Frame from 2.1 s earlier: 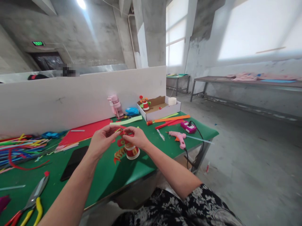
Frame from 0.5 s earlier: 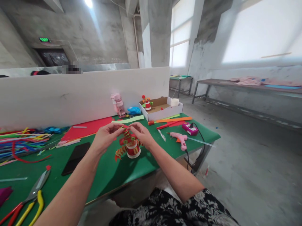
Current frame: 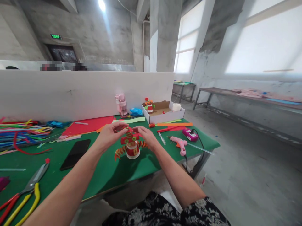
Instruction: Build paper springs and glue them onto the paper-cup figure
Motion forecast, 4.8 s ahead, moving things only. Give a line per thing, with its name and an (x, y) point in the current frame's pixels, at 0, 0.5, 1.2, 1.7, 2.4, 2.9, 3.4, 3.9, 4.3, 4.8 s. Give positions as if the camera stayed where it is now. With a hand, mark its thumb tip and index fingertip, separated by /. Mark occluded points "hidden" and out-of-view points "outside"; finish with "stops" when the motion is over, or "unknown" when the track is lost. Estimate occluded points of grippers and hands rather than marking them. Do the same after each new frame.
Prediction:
left hand: (131, 128)/(129, 126) (127, 121)/(127, 122) (126, 119)/(127, 122) (127, 127)/(127, 125) (128, 126)/(128, 125) (131, 130)/(130, 130) (129, 128)/(129, 126) (131, 127)/(129, 126) (132, 129)/(131, 127) (127, 139)/(127, 134)
right hand: (137, 127)/(132, 130) (134, 126)/(130, 129) (131, 128)/(130, 127) (131, 134)/(131, 132) (132, 135)/(130, 133) (131, 135)/(130, 128) (132, 135)/(132, 129) (131, 135)/(131, 131) (132, 131)/(132, 131) (131, 136)/(134, 134)

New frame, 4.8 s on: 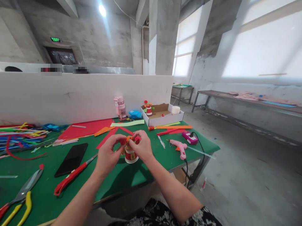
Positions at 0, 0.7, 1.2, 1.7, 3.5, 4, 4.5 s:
scissors with yellow and red handles: (21, 196) (21, 196) (21, 196) (21, 196) hidden hidden (115, 180)
left hand: (126, 143)/(126, 138) (102, 145)/(104, 140) (104, 163)/(108, 159) (103, 167)/(107, 164) unknown
right hand: (130, 140)/(133, 138) (137, 134)/(134, 134) (138, 131)/(138, 132) (138, 132)/(138, 132) (140, 131)/(137, 124) (139, 132)/(133, 127) (140, 134)/(139, 131)

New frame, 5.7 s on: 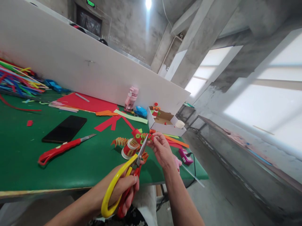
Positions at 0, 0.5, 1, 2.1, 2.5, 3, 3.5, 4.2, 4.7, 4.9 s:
red paper-cup figure with paper springs: (132, 146) (133, 146) (133, 146) (137, 148) stops
scissors with yellow and red handles: (137, 161) (138, 161) (137, 161) (120, 125) (119, 123) (103, 131) (101, 140) (99, 147) stops
left hand: (141, 180)/(138, 189) (144, 174)/(136, 188) (143, 172)/(142, 178) (112, 134)/(113, 127) (109, 129)/(114, 123) (102, 131)/(99, 129) (97, 143)/(94, 143) (140, 133)/(142, 131) (139, 136)/(142, 135) (139, 135)/(142, 134)
right hand: (153, 138)/(154, 135) (153, 139)/(153, 137) (153, 139)/(153, 137) (149, 129)/(150, 124) (146, 127)/(148, 121) (142, 129)/(146, 121) (144, 130)/(147, 124) (142, 130)/(146, 123) (147, 126)/(148, 124) (153, 133)/(150, 131)

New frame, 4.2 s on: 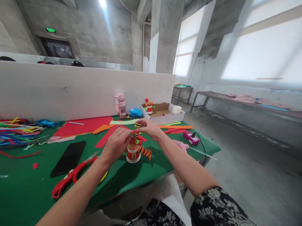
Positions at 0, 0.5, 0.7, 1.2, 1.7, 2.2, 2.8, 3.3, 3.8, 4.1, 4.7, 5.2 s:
red paper-cup figure with paper springs: (134, 149) (134, 149) (134, 150) (134, 149) (135, 149) (135, 149) (135, 149) (134, 149) (135, 151) (138, 154) (140, 155) (142, 158)
left hand: (132, 135)/(134, 133) (132, 138)/(135, 136) (131, 137)/(134, 135) (131, 139)/(135, 137) (132, 137)/(136, 136) (132, 134)/(134, 136) (122, 132)/(123, 128) (120, 148)/(120, 139) unknown
right hand: (134, 131)/(136, 123) (137, 126)/(138, 124) (144, 130)/(141, 129) (140, 130)/(139, 129) (139, 133)/(138, 132) (139, 135)/(137, 134) (137, 134)/(140, 131) (135, 132)/(138, 130) (136, 131)/(138, 128) (139, 137)/(138, 134) (137, 140)/(139, 134) (137, 140)/(138, 138)

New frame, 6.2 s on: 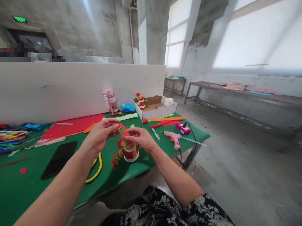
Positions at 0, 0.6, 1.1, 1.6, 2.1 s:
left hand: (123, 123)/(119, 121) (119, 137)/(123, 134) (123, 137)/(125, 135) (125, 138)/(126, 135) (93, 143)/(96, 140)

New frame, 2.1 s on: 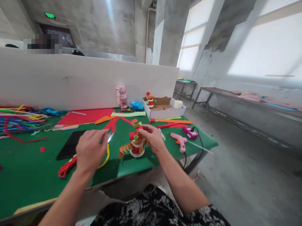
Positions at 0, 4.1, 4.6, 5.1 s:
scissors with yellow and red handles: (104, 147) hidden hidden (116, 140)

